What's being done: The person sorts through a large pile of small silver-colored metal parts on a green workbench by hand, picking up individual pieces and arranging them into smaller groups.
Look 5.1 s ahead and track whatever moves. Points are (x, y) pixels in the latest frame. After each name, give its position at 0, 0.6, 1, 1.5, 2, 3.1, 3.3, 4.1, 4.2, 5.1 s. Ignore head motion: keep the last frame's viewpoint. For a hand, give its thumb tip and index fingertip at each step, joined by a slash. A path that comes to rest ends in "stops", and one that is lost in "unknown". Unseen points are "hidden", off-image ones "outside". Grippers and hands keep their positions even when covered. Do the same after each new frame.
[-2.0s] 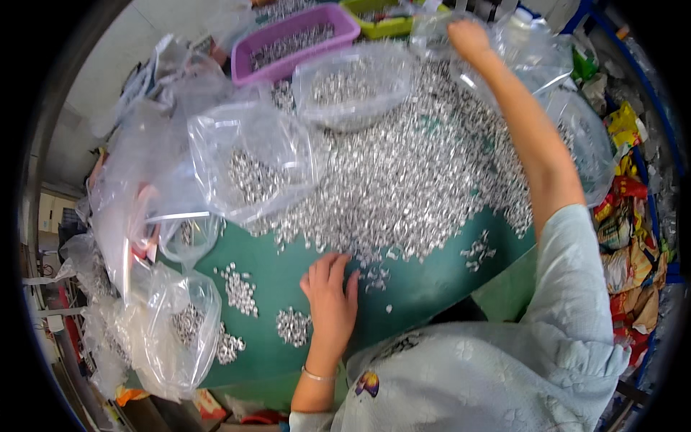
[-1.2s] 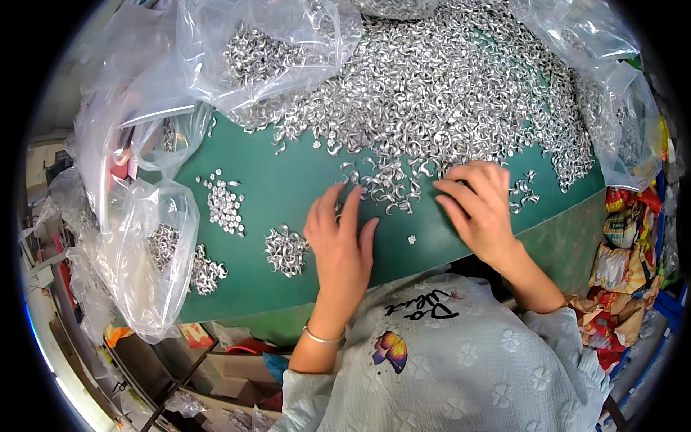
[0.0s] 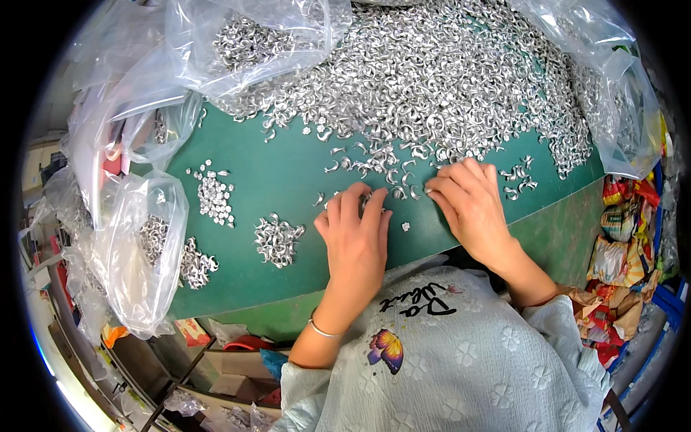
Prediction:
curved silver metal piece: hidden (413, 208) (416, 190) (410, 207) (395, 232) hidden hidden hidden hidden hidden
left hand: (380, 217)/(379, 192) (376, 203)/(377, 184) (397, 218)/(402, 201) (383, 225)/(385, 206) (366, 247)/(369, 233) (349, 218)/(339, 204) (341, 214)/(336, 205) (343, 238)/(334, 231) (337, 239)/(328, 230) (319, 217)/(312, 215)
right hand: (434, 195)/(433, 182) (428, 204)/(426, 192) (423, 191)/(420, 181) (419, 216)/(418, 202) (403, 235)/(402, 227) (385, 222)/(382, 206) (390, 203)/(387, 192) (371, 227)/(373, 222) (368, 232)/(370, 228) (366, 221)/(357, 209)

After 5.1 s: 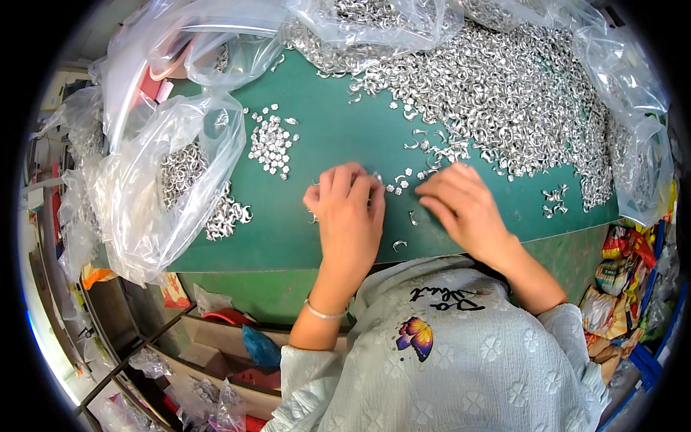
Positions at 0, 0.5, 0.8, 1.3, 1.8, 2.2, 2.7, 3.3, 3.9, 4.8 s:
left hand: (379, 191)/(374, 186) (417, 234)/(402, 215) (397, 221)/(385, 206) (402, 213)/(399, 206) (370, 207)/(366, 198) (435, 214)/(444, 199) (439, 203)/(443, 189) (439, 225)/(437, 183) (409, 213)/(409, 203) (444, 222)/(452, 199)
right hand: (425, 206)/(422, 191) (428, 206)/(428, 202) (426, 168)/(427, 163) (444, 199)/(447, 194) (455, 195)/(455, 189) (484, 191)/(485, 175) (467, 189)/(467, 178) (459, 220)/(462, 209) (452, 214)/(449, 195) (489, 214)/(492, 203)

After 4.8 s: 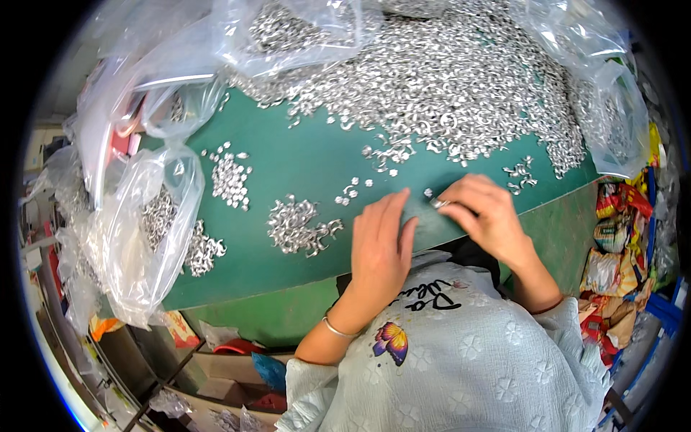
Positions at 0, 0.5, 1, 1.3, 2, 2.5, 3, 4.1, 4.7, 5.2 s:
bunch of round silver pieces: (350, 191) (350, 191) (366, 184) (363, 198) (320, 184) (318, 182) (318, 182) (318, 182) (318, 182) (324, 175)
left hand: (404, 221)/(404, 198) (335, 225)/(331, 212) (361, 204)/(360, 179) (340, 216)/(335, 188) (315, 229)/(307, 215) (304, 217)/(294, 202) (309, 225)/(298, 212) (290, 198)/(282, 181) (314, 199)/(300, 172) (321, 187)/(315, 171)
right hand: (449, 204)/(450, 193) (432, 203)/(431, 185) (393, 200)/(390, 182) (389, 212)/(374, 181) (334, 192)/(321, 173) (335, 180)/(326, 174) (341, 189)/(334, 182) (606, 151)/(609, 151) (409, 199)/(391, 164) (340, 188)/(330, 167)

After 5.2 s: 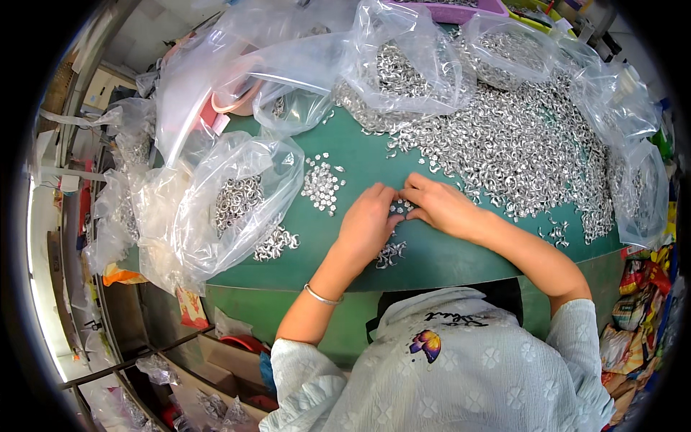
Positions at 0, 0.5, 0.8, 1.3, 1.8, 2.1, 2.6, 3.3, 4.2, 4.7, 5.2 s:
bunch of round silver pieces: (401, 205) (365, 188) (349, 182) (352, 181) (349, 181) (347, 181) (344, 180) (338, 177) hidden hidden hidden
left hand: (395, 214)/(394, 200) (366, 202)/(360, 185) (381, 226)/(380, 212) (390, 240)/(394, 224) (371, 203)/(369, 191) (364, 192)/(365, 175) (353, 209)/(347, 195) (342, 208)/(340, 203) (373, 239)/(370, 223) (414, 242)/(414, 221) (419, 212)/(422, 205)
right hand: (410, 219)/(405, 199) (370, 193)/(368, 180) (354, 182)/(351, 171) (358, 155)/(357, 151) (333, 121)/(330, 117) (343, 137)/(333, 131) (366, 194)/(361, 179) (383, 188)/(379, 181) (467, 216)/(460, 194) (467, 228)/(466, 211) (455, 233)/(455, 219)

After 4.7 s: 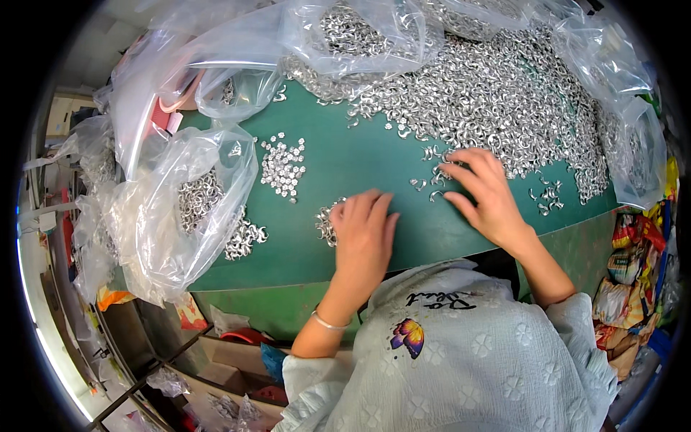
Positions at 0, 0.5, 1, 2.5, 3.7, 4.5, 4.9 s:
left hand: (392, 217)/(389, 193) (394, 183)/(396, 174) (339, 168)/(340, 161) (324, 180)/(314, 154) (408, 215)/(405, 193) (427, 220)/(427, 205) (434, 229)/(438, 215)
right hand: (450, 195)/(446, 176) (437, 202)/(435, 186) (419, 207)/(416, 190) (427, 211)/(419, 189) (440, 195)/(439, 182) (448, 192)/(444, 174) (426, 181)/(423, 169)

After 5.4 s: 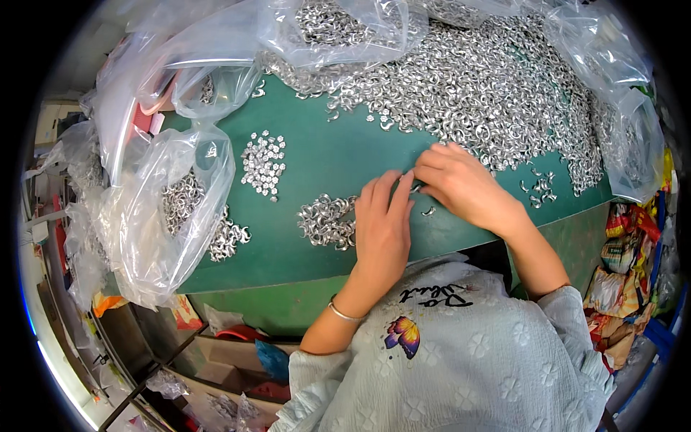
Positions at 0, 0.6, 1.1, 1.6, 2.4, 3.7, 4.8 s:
left hand: (408, 201)/(406, 176) (366, 206)/(364, 190) (377, 200)/(371, 176) (385, 183)/(382, 160) (376, 196)/(370, 176) (405, 205)/(408, 179) (397, 223)/(399, 199)
right hand: (426, 188)/(420, 176) (415, 172)/(405, 152) (425, 167)/(425, 158) (424, 170)/(423, 152) (447, 8)/(449, 18) (441, 178)/(439, 166) (399, 162)/(398, 156)

